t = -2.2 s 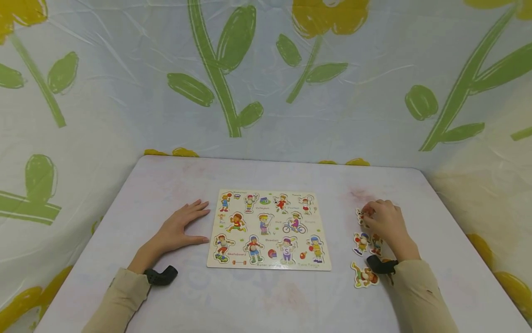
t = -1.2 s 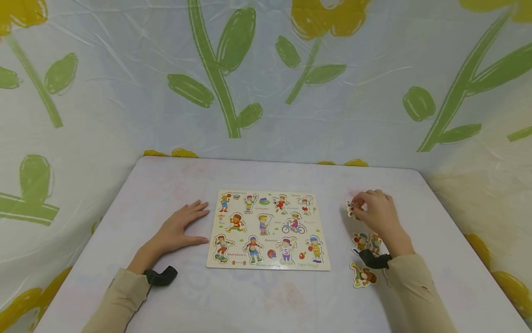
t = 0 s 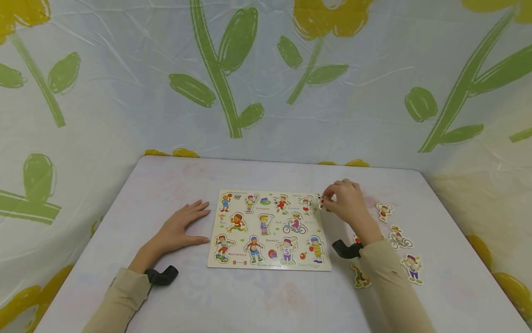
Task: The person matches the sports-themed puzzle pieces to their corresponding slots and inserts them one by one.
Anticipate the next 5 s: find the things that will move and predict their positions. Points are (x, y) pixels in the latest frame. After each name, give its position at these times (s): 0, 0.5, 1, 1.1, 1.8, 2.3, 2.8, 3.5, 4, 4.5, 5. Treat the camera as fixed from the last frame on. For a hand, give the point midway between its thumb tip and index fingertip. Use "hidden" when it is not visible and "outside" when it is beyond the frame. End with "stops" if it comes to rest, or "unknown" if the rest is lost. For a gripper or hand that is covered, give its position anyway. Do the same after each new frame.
soccer player puzzle piece: (324, 202) (315, 202) (305, 201) (303, 201) (284, 202) stops
right hand: (334, 200) (325, 199) (315, 199) (313, 199) (296, 197) (292, 201) (290, 201) (289, 201) (298, 199) (319, 197) (345, 192)

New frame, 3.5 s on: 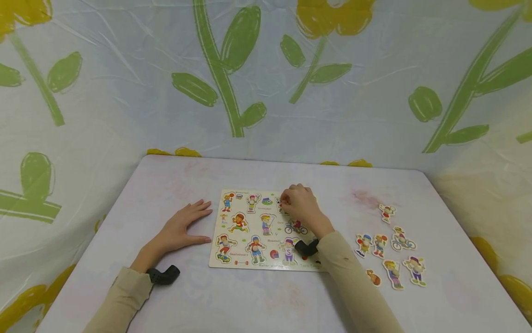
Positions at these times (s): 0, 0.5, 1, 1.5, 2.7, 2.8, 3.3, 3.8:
right hand: (291, 202) (300, 199) (322, 197) (348, 193) (397, 207) (398, 209) (398, 215) (395, 214)

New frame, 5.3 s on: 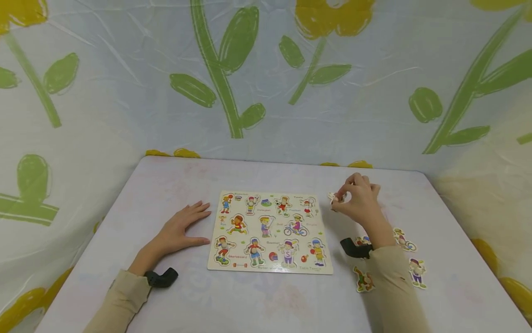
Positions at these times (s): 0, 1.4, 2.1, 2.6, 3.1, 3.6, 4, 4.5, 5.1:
tennis player puzzle piece: (335, 200) (307, 205) stops
right hand: (346, 202) (315, 206) (317, 207) (317, 208) (316, 209) (318, 206) (330, 204) (352, 213) (367, 226)

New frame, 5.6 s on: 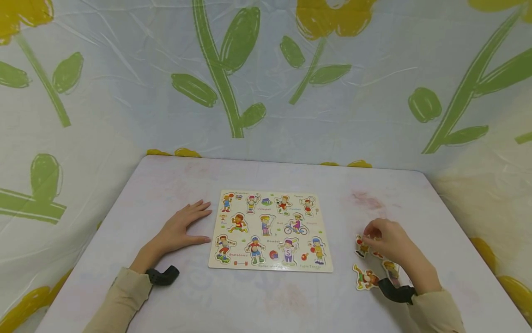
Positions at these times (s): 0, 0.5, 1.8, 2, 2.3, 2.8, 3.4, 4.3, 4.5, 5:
table tennis player puzzle piece: (362, 245) (363, 245) (352, 240) (346, 238) (337, 236) (327, 235) (318, 241) (317, 249) stops
right hand: (372, 239) (372, 245) (361, 240) (356, 238) (347, 236) (335, 235) (329, 240) (325, 252) (325, 252) (327, 245)

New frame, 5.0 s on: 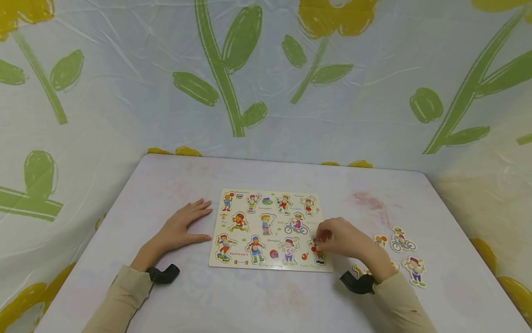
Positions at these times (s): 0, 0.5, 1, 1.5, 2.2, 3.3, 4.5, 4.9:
basketball player puzzle piece: (381, 241) (381, 241) (381, 241) (381, 241) (380, 248) (358, 239) (319, 227) (309, 224)
right hand: (328, 244) (348, 234) (371, 234) (386, 239) (386, 248) (366, 240) (327, 231) (316, 229)

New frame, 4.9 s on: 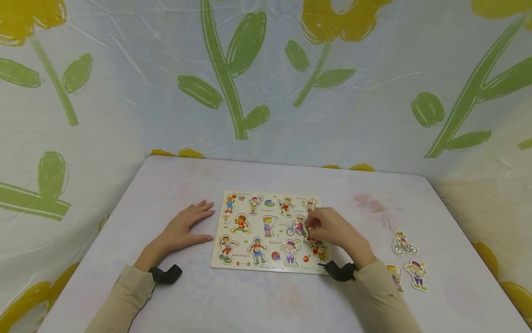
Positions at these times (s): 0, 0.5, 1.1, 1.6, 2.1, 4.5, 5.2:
basketball player puzzle piece: (311, 225) (301, 222) (288, 216) (281, 213) (273, 209) hidden (230, 203)
right hand: (318, 231) (310, 226) (297, 220) (291, 216) (282, 213) unknown

